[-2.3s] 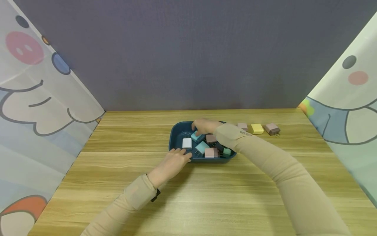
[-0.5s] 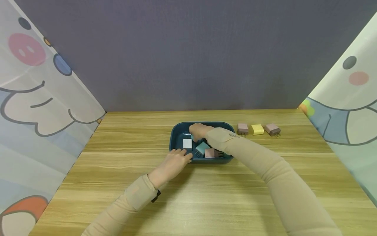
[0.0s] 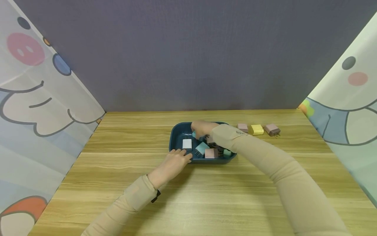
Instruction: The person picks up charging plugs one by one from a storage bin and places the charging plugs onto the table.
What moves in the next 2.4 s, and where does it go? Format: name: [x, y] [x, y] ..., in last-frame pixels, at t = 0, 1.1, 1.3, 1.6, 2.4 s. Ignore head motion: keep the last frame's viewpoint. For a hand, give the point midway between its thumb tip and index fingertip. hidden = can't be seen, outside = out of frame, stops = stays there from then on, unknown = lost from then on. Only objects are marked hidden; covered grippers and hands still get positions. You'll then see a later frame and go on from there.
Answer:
teal charging plug: [196, 135] [215, 126] [220, 124] [228, 121] [249, 116]
right hand: [193, 137] [212, 127] [218, 124] [227, 121] [248, 115]

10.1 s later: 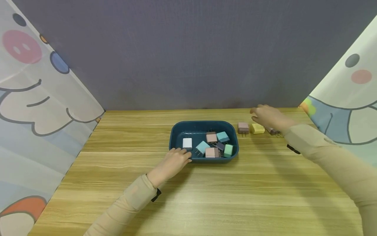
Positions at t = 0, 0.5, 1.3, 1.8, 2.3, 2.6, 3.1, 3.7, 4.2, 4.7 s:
right hand: [254, 115] [240, 118] [214, 125] [201, 132] [191, 138] [187, 142] [184, 145] [183, 148] [183, 148] unknown

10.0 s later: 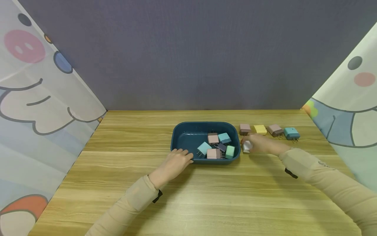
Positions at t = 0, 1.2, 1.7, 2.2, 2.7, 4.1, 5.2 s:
right hand: [248, 150] [247, 152] [247, 152] [248, 149] [249, 145] [228, 146] [215, 151]

